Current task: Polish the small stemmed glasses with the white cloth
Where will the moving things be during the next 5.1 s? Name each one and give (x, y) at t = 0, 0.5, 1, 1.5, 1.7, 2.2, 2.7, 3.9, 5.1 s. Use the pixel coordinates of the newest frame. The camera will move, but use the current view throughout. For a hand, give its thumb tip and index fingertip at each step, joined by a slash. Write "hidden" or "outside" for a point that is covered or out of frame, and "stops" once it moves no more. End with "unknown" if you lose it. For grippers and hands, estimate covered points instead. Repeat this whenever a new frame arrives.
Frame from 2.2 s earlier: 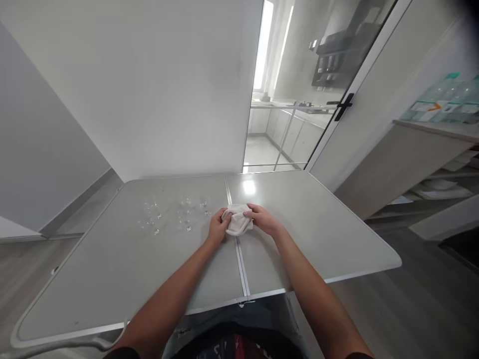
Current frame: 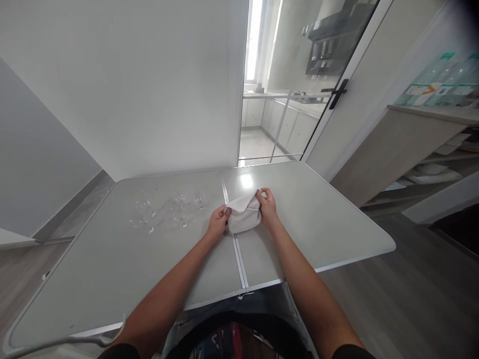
white cloth: (244, 214) (234, 220) (236, 217) (239, 212) (237, 207) (242, 208) (232, 206) (247, 194) (246, 215)
small clear stemmed glass: (199, 202) (199, 202) (199, 202) (199, 202) (199, 202) (199, 202) (199, 202) (217, 203) (231, 217)
left hand: (231, 208)/(236, 209) (223, 205)/(225, 206) (216, 203)/(220, 204) (220, 207)/(223, 206) (224, 208)/(221, 199) (229, 209)/(226, 213) (234, 213)/(235, 207) (224, 207)/(215, 196) (235, 220)/(244, 209)
right hand: (257, 191)/(260, 195) (248, 200)/(249, 196) (252, 202)/(248, 205) (259, 197)/(261, 183) (255, 199)/(254, 190) (255, 201)/(260, 204) (234, 205)/(233, 203) (248, 198)/(250, 195) (246, 223)/(250, 215)

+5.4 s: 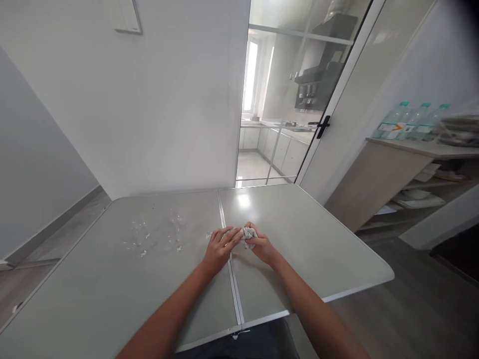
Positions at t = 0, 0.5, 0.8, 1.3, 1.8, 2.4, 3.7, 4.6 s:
small clear stemmed glass: (231, 237) (227, 237) (230, 235) (230, 237) (231, 234) (233, 234) (235, 231) (239, 243)
left hand: (230, 240)/(244, 234) (230, 240)/(239, 230) (230, 239)/(243, 232) (236, 244)/(240, 228) (232, 239)/(241, 230) (235, 242)/(234, 225) (234, 238)/(230, 230) (238, 251)/(239, 239)
right hand: (246, 241)/(249, 235) (241, 243)/(247, 239) (247, 233)/(245, 230) (247, 247)/(247, 247) (247, 235)/(248, 230) (250, 232)/(251, 228) (245, 225)/(236, 225) (244, 229)/(241, 231)

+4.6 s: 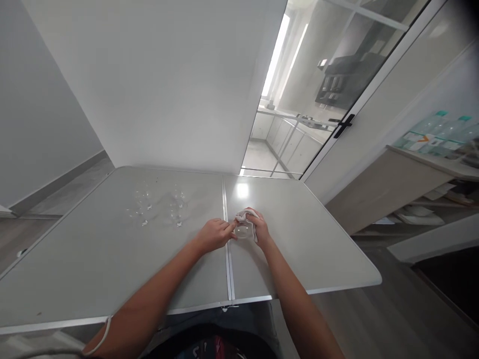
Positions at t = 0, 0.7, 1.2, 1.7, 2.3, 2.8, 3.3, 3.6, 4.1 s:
white cloth: (248, 224) (245, 214) (249, 223) (238, 219) (236, 225) (231, 229) (238, 229) (234, 227) (240, 224)
small clear stemmed glass: (239, 228) (230, 211) (242, 225) (231, 215) (229, 216) (224, 213) stops
left hand: (236, 235)/(239, 224) (227, 216)/(224, 211) (239, 232)/(234, 225) (228, 215)/(226, 218) (229, 217)/(224, 217) (226, 217)/(219, 204) (226, 218)/(221, 206) (227, 218)/(220, 207) (226, 218)/(216, 211)
right hand: (246, 215)/(243, 217) (243, 217)/(239, 207) (253, 211)/(246, 213) (243, 217)/(237, 217) (233, 221)/(237, 218) (230, 226)/(228, 220) (237, 225)/(230, 229) (233, 225)/(229, 226) (240, 218)/(237, 216)

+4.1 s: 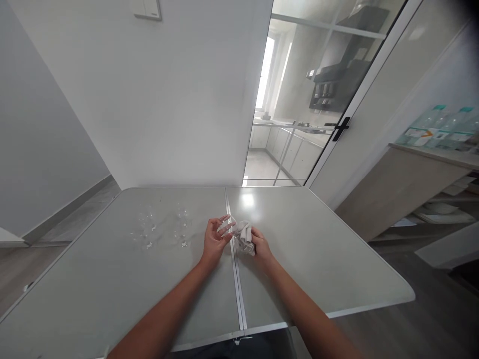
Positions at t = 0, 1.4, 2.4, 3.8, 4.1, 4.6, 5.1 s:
white cloth: (246, 239) (255, 247) (267, 223) (215, 234) (234, 238) (250, 242) (251, 242)
small clear stemmed glass: (227, 228) (226, 231) (267, 211) stops
small clear stemmed glass: (180, 235) (180, 235) (180, 235) hidden (224, 224) (222, 231) (224, 226)
left hand: (231, 234)/(220, 227) (231, 236)/(220, 231) (239, 241)/(228, 250) unknown
right hand: (246, 233)/(242, 231) (255, 231)/(249, 232) (265, 213)/(265, 214) (209, 224)/(210, 228) (230, 233)/(229, 236) (247, 235)/(251, 223) (257, 224)/(252, 224)

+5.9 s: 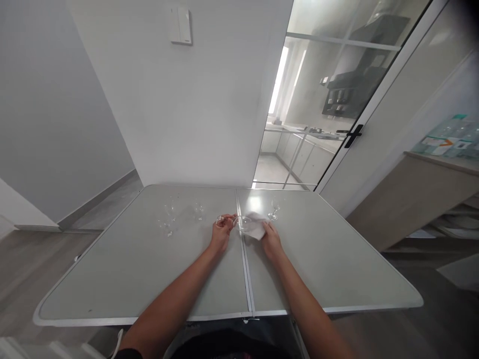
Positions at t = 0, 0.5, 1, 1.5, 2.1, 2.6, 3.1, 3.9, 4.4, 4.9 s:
white cloth: (255, 231) (251, 228) (249, 234) (252, 226) (245, 232) (247, 232) (245, 233) (244, 233) (241, 230) (247, 235)

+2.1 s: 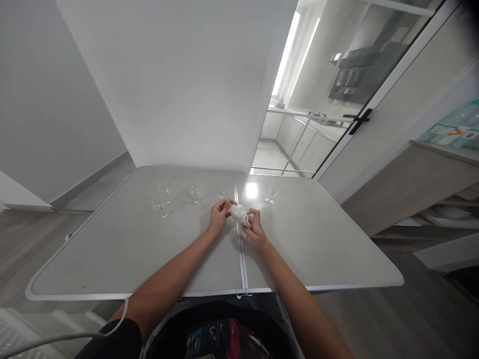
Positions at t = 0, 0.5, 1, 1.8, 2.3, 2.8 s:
right hand: (242, 225)/(246, 212) (247, 223)/(249, 201) (239, 221)/(242, 205) (242, 219)/(242, 204) (239, 223)/(236, 212) (249, 214)/(249, 203)

